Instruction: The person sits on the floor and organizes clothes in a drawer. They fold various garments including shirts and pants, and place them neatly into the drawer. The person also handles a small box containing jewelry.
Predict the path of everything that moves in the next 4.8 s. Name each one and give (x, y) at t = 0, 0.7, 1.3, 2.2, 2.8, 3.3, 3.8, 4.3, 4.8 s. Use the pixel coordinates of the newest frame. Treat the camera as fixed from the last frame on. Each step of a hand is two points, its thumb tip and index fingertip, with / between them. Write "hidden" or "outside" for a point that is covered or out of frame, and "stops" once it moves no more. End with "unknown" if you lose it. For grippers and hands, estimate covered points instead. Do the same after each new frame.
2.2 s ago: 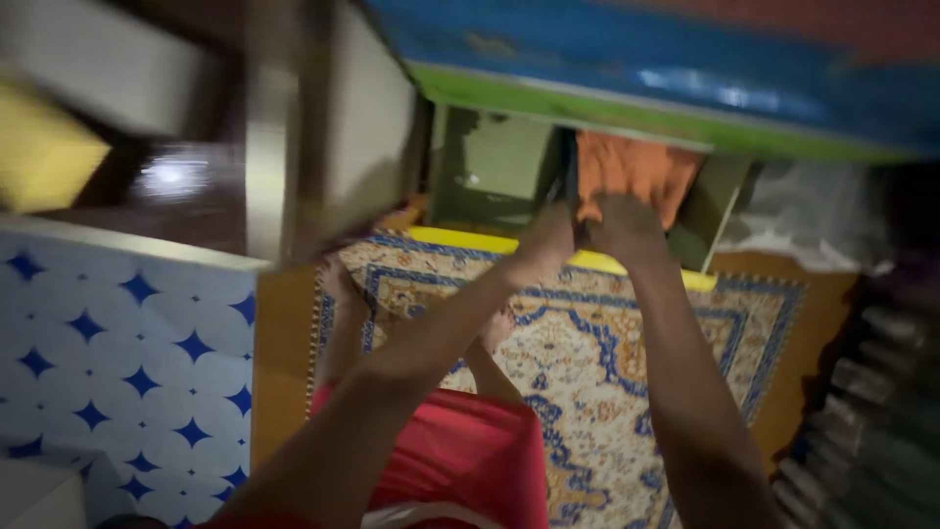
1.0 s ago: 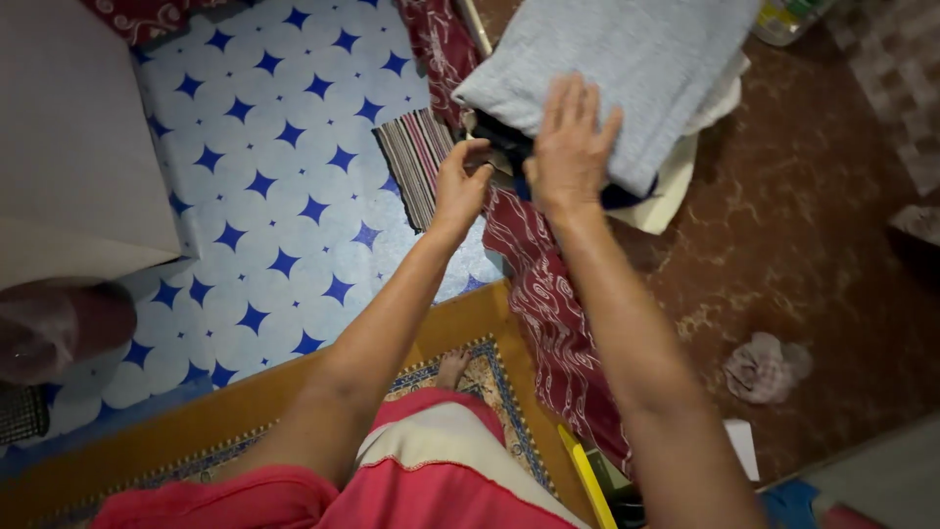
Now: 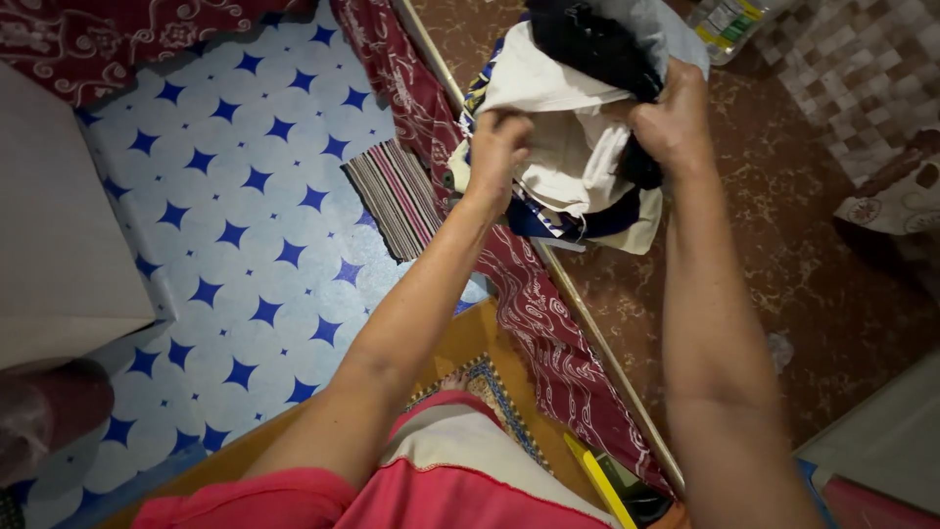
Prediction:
folded clothes stack with light gray top: (609, 51) (662, 101) (610, 114) (587, 65) (637, 113) (651, 301) outside outside (693, 523)
left hand: (519, 128)/(519, 110) (568, 73)/(567, 81) (562, 81)/(579, 87) (560, 5)/(597, 10) (590, 37)/(636, 43) (675, 200)/(712, 222) (729, 520)/outside outside (738, 461)/(733, 477)
right hand: (610, 107)/(614, 64) (601, 128)/(683, 85) (704, 166)/(756, 122) (645, 145)/(640, 135) (772, 145)/(734, 112) (866, 436)/(831, 396) outside outside outside

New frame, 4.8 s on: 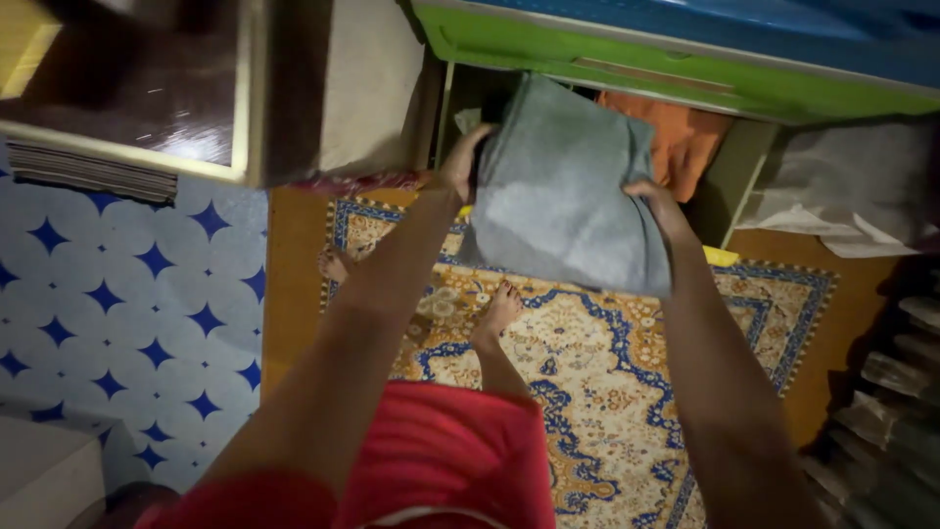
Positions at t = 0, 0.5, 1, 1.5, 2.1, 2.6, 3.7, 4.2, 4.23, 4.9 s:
folded clothes stack with light gray top: (566, 191) (556, 149) (550, 158) stops
left hand: (492, 128)/(511, 142) (513, 55)/(511, 56) (551, 178)/(545, 153) (353, 320)/(348, 295) outside outside (110, 294)/(43, 259) (38, 320)/(80, 323) (6, 320)/(63, 324) outside/(57, 285)
right hand: (631, 192)/(613, 188) (603, 112)/(602, 108) (560, 177)/(568, 149) (363, 299)/(352, 276) outside outside outside (144, 304)/outside (135, 292)/outside (123, 485)/outside

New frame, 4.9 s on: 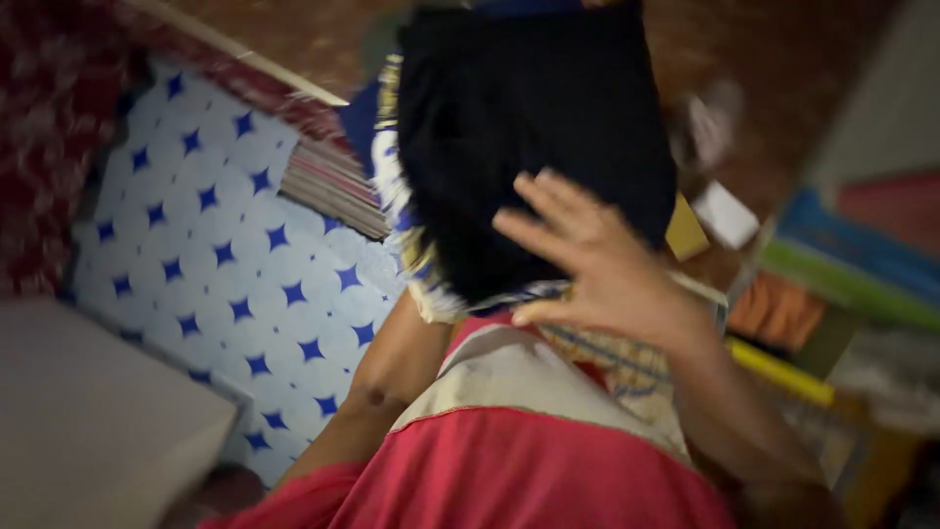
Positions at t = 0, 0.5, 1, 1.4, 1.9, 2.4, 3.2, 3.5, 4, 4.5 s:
folded clothes stack, black and blue patterned: (521, 154) (768, 312) (800, 393) (851, 312) (851, 290) (844, 279) (826, 285) stops
folded clothes stack with dark green top: (382, 37) (382, 37) (382, 37) (382, 37) (382, 37) (382, 37) (382, 37) (382, 37) (382, 37) (530, 108)
left hand: (441, 166)/(500, 158) (738, 277)/(780, 292) (804, 325)/(800, 339) (849, 263)/(837, 272) (845, 227)/(830, 235) (839, 272)/(869, 228) (802, 289)/(816, 268) (832, 318)/(836, 305) (717, 243)/(719, 223) (531, 145)/(502, 152)
right hand: (524, 304)/(519, 202) (902, 402)/(853, 376) (875, 416)/(847, 406) outside/(912, 316) (935, 262)/outside (880, 249)/(927, 239) (821, 294)/(816, 289) (841, 308)/(835, 298) (770, 230)/(755, 205) (609, 77)/(623, 59)

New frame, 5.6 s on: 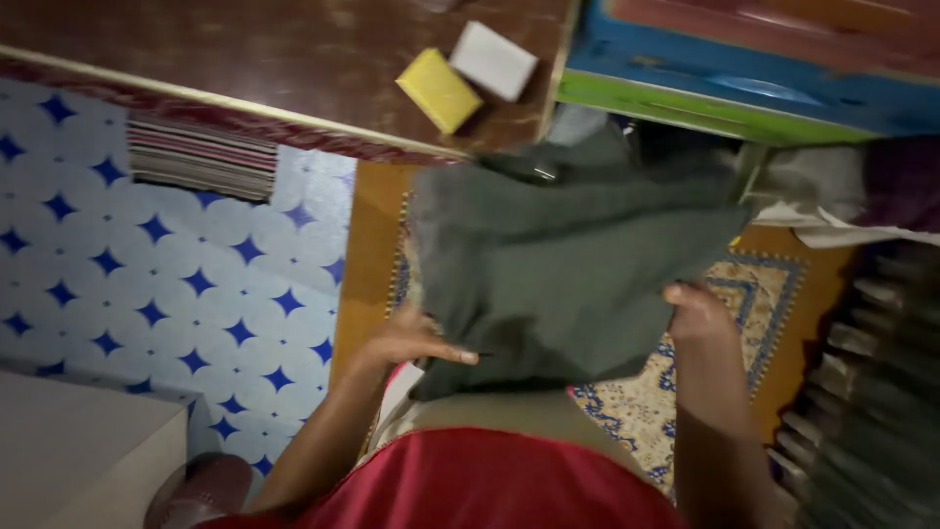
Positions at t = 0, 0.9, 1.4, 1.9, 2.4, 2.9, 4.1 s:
folded clothes stack with dark green top: (566, 264) (631, 154) (627, 130) (628, 97) (633, 113) (625, 112) (584, 135)
plastic drawer with yellow front: (742, 184) (742, 184) (742, 184) (742, 184) (742, 184) (742, 184) (678, 161)
left hand: (464, 338)/(435, 248) (600, 113)/(604, 104) (601, 45)/(590, 35) (635, 133)/(621, 73) (612, 153)/(620, 77) (601, 161)/(615, 84) (556, 157)/(557, 164)
right hand: (659, 286)/(640, 239) (678, 110)/(677, 101) (683, 82)/(696, 77) (632, 91)/(650, 63) (643, 135)/(659, 72) (656, 160)/(664, 91) (670, 168)/(665, 172)

